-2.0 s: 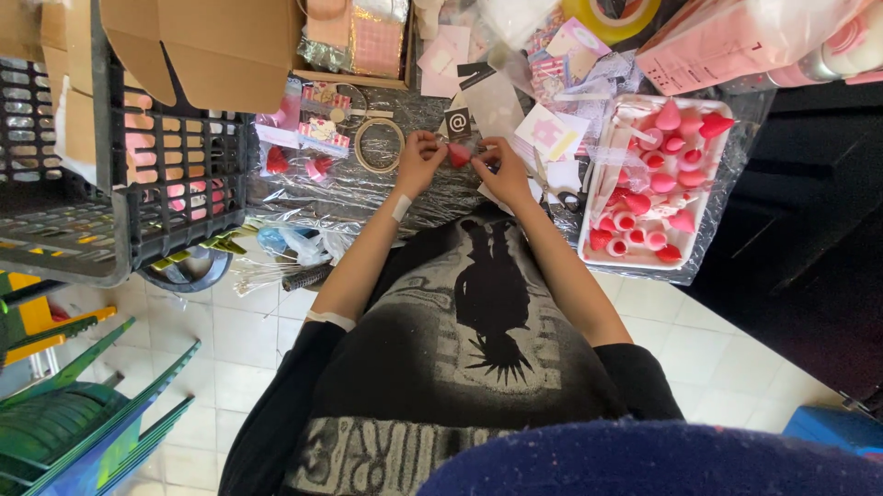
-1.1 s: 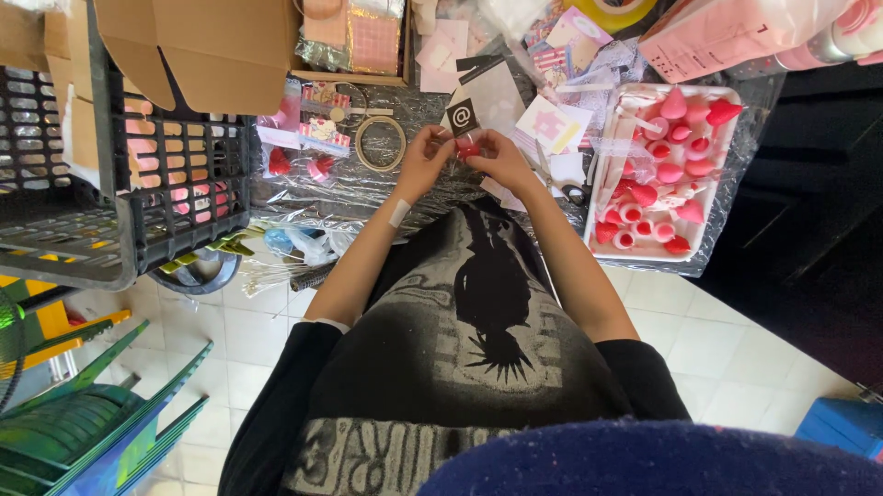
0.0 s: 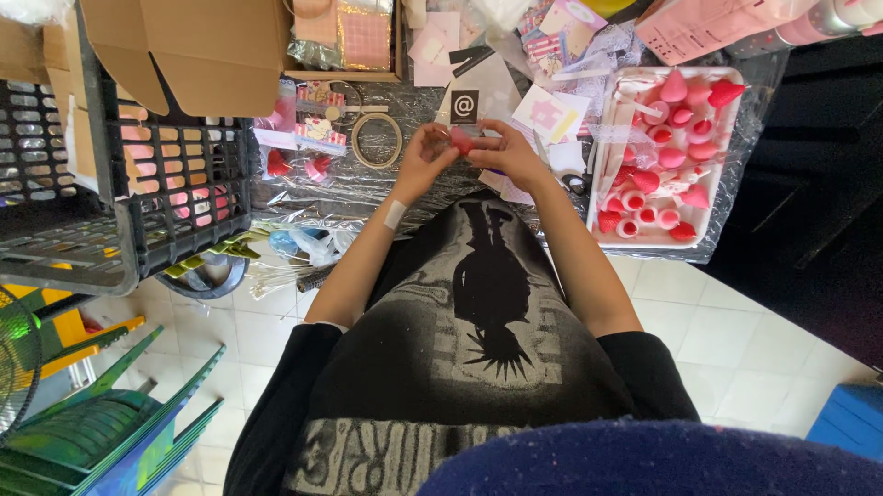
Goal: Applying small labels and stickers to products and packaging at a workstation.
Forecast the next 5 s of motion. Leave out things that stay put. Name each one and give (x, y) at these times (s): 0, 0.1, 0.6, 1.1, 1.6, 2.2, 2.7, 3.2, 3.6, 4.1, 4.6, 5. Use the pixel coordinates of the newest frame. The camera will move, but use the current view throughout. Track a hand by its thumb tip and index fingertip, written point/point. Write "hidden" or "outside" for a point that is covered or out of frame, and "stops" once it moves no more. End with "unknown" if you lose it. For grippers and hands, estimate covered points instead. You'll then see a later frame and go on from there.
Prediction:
right hand: (474, 154)/(474, 128) (474, 155)/(476, 127) (475, 150)/(480, 125) (480, 128)/(480, 112) (469, 159)/(469, 127) (477, 139)/(474, 138) (478, 137)/(474, 133) (484, 137)/(480, 124) (472, 139)/(473, 134) (472, 133)/(471, 126) (466, 141)/(464, 130) (466, 131)/(475, 105)

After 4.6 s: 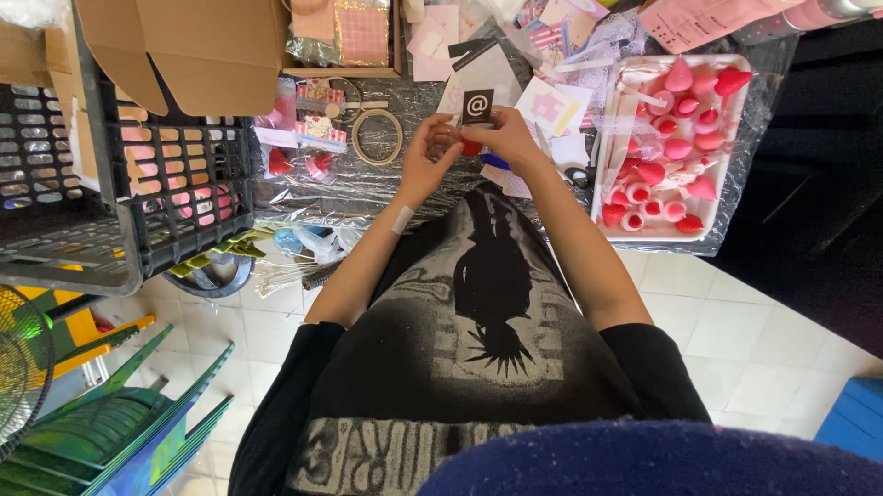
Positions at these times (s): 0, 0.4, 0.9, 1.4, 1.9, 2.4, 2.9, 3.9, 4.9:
clear packet with red item and black @ label: (475, 125) (474, 121) (479, 115) (473, 112) (465, 113) (470, 108) (461, 128) (453, 143) (451, 144)
left hand: (460, 148)/(450, 118) (460, 143)/(450, 120) (458, 143)/(450, 130) (448, 134)/(443, 123) (429, 118)/(424, 100) (452, 131)/(431, 95) (440, 128)/(424, 99) (446, 145)/(436, 112) (447, 142)/(439, 123)
right hand: (465, 133)/(464, 122) (465, 123)/(474, 96) (476, 109)/(478, 100) (476, 109)/(477, 96) (471, 109)/(470, 106) (476, 110)/(474, 107) (461, 143)/(460, 127) (460, 148)/(464, 139) (458, 151)/(458, 134)

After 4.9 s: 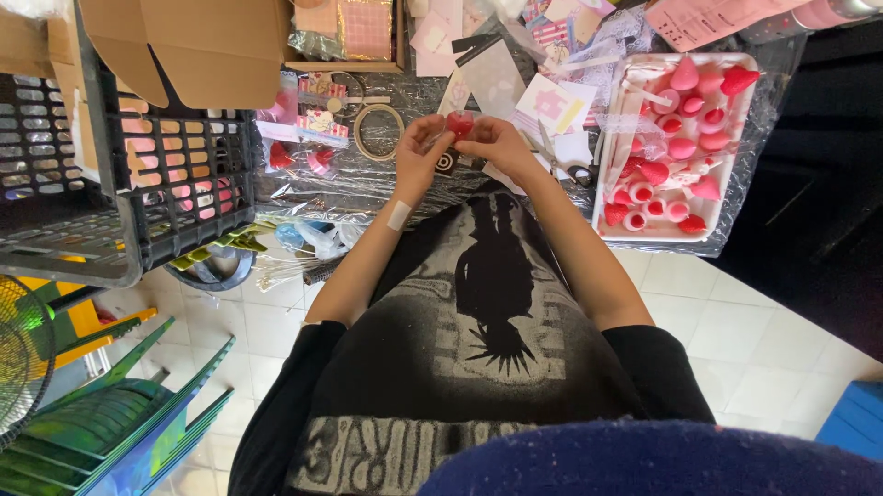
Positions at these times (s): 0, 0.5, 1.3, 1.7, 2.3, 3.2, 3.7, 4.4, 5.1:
white card with pink and yellow print: (549, 103) (549, 103) (549, 103) (549, 103) (549, 103) (549, 103) (549, 103) (549, 103) (572, 96)
left hand: (450, 137)/(442, 118) (452, 150)/(442, 123) (445, 137)/(440, 116) (447, 149)/(432, 107) (445, 157)/(439, 131) (418, 141)/(413, 142) (393, 105)/(392, 100) (421, 106)/(418, 86) (439, 113)/(433, 94)
right hand: (461, 147)/(461, 130) (481, 128)/(479, 123) (466, 146)/(467, 143) (469, 145)/(474, 134) (479, 149)/(477, 132) (580, 108)/(582, 99) (557, 106)/(562, 97) (472, 85)/(473, 67) (560, 113)/(581, 80)

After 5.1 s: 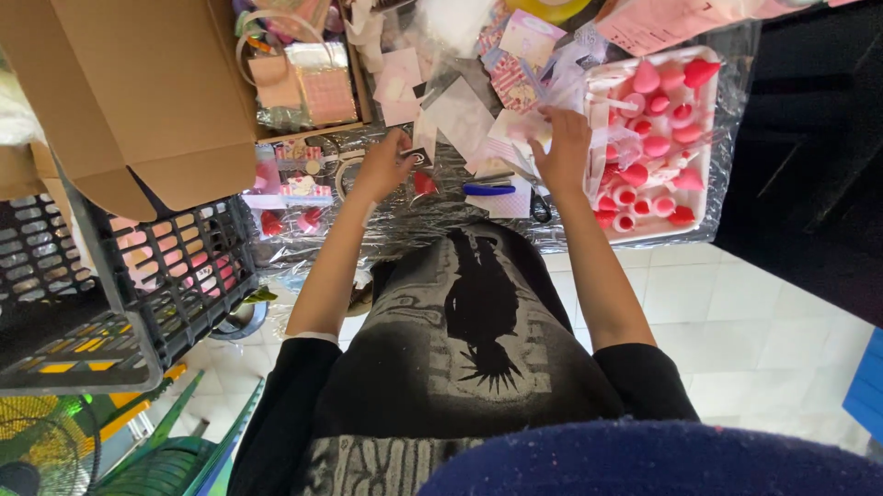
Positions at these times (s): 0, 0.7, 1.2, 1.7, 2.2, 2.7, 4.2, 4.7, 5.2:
white card with pink and yellow print: (535, 128) (606, 105) (588, 120) (663, 121) (635, 130) (575, 132) (550, 168) stops
small sticker sheet with black round sticker: hidden hidden hidden hidden (553, 127) (480, 193) (440, 196) (440, 182) (441, 179)
left hand: (416, 160)/(407, 144) (451, 142)/(433, 107) (528, 151)/(526, 144) (566, 163)/(575, 140) (558, 140)/(559, 127) (475, 201)/(467, 195) (434, 216)/(427, 207) (443, 205)/(441, 200) (449, 192)/(453, 189)
right hand: (529, 142)/(541, 110) (608, 118)/(607, 115) (582, 133)/(579, 124) (652, 134)/(654, 124) (623, 143)/(632, 136) (569, 151)/(579, 125) (451, 190)/(443, 177) (450, 202)/(448, 192) (458, 195)/(457, 187)

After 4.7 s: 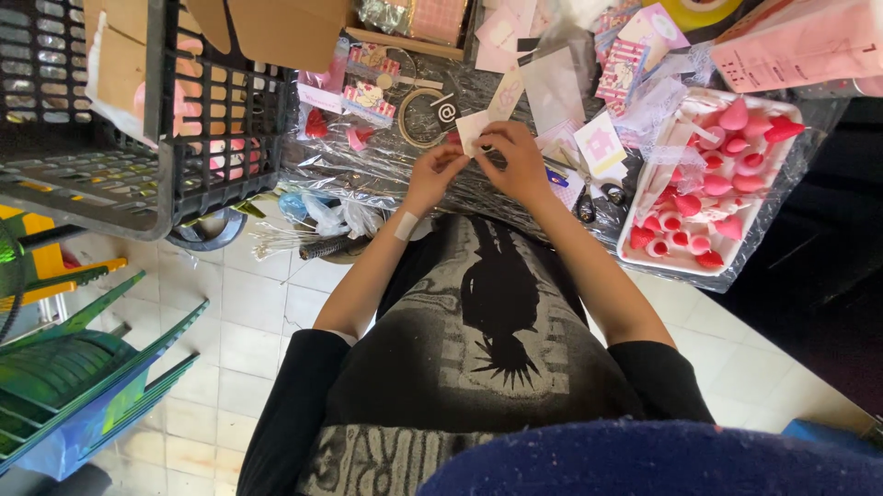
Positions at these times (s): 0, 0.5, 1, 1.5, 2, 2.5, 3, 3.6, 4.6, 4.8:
small sticker sheet with black round sticker: (475, 132) (485, 129) (490, 134) (491, 135) (496, 137) (499, 139) (501, 140) (508, 141) (535, 124) (535, 124)
small round white sticker: hidden hidden hidden hidden hidden hidden hidden hidden (515, 143) (497, 139)
left hand: (466, 159)/(465, 153) (478, 147)/(482, 145) (482, 154)/(484, 152) (483, 158)/(484, 155) (486, 159)/(485, 156) (487, 151)/(484, 152) (488, 157)/(487, 153) (492, 160)/(496, 150) (505, 145)/(507, 145) (490, 139)/(491, 137)
right hand: (480, 154)/(483, 143) (489, 151)/(492, 142) (493, 155)/(494, 147) (495, 154)/(492, 152) (495, 156)/(493, 152) (496, 154)/(499, 151) (497, 154)/(500, 151) (500, 150)/(500, 146) (515, 148)/(523, 156) (499, 160)/(507, 150)

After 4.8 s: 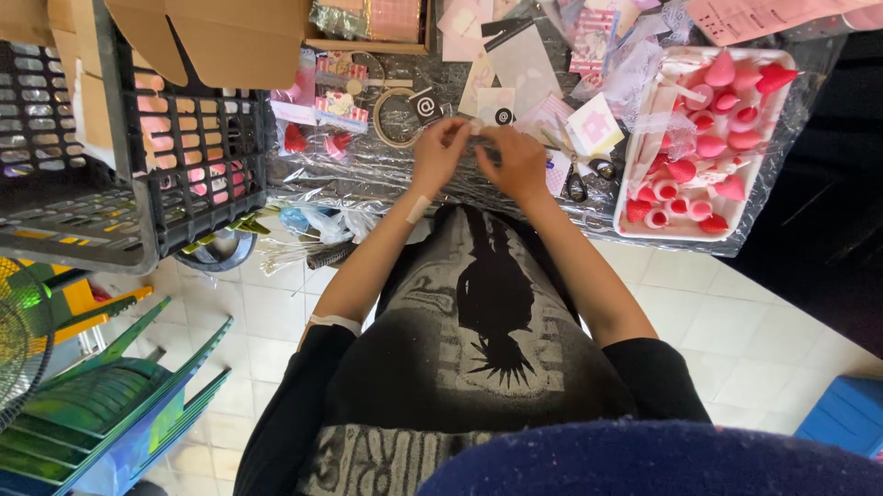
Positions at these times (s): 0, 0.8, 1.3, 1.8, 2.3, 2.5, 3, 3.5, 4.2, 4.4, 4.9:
clear packet with red item and black @ label: (429, 117) (429, 117) (429, 117) (429, 117) (429, 117) (429, 117) (429, 117) (430, 144) (438, 145) (447, 143) (446, 127)
small round white sticker: (476, 127) (457, 144) (450, 154) (455, 155) (454, 155) (455, 154) (452, 158) (453, 159) (444, 148) (449, 146) (449, 126)
left hand: (470, 128)/(472, 126) (441, 147)/(437, 125) (447, 165)/(434, 143) (452, 164)/(438, 147) (451, 165)/(440, 149) (452, 164)/(438, 151) (446, 159)/(434, 156) (451, 158)/(437, 139) (443, 127)/(443, 117) (449, 122)/(450, 116) (399, 128)/(399, 116)
right hand: (478, 149)/(484, 138) (457, 148)/(464, 144) (454, 153)/(460, 154) (458, 153)/(467, 156) (454, 153)/(466, 156) (455, 154)/(467, 156) (454, 156)/(478, 159) (474, 145)/(480, 131) (466, 144)/(469, 120) (472, 126)/(472, 119) (476, 108)/(476, 96)

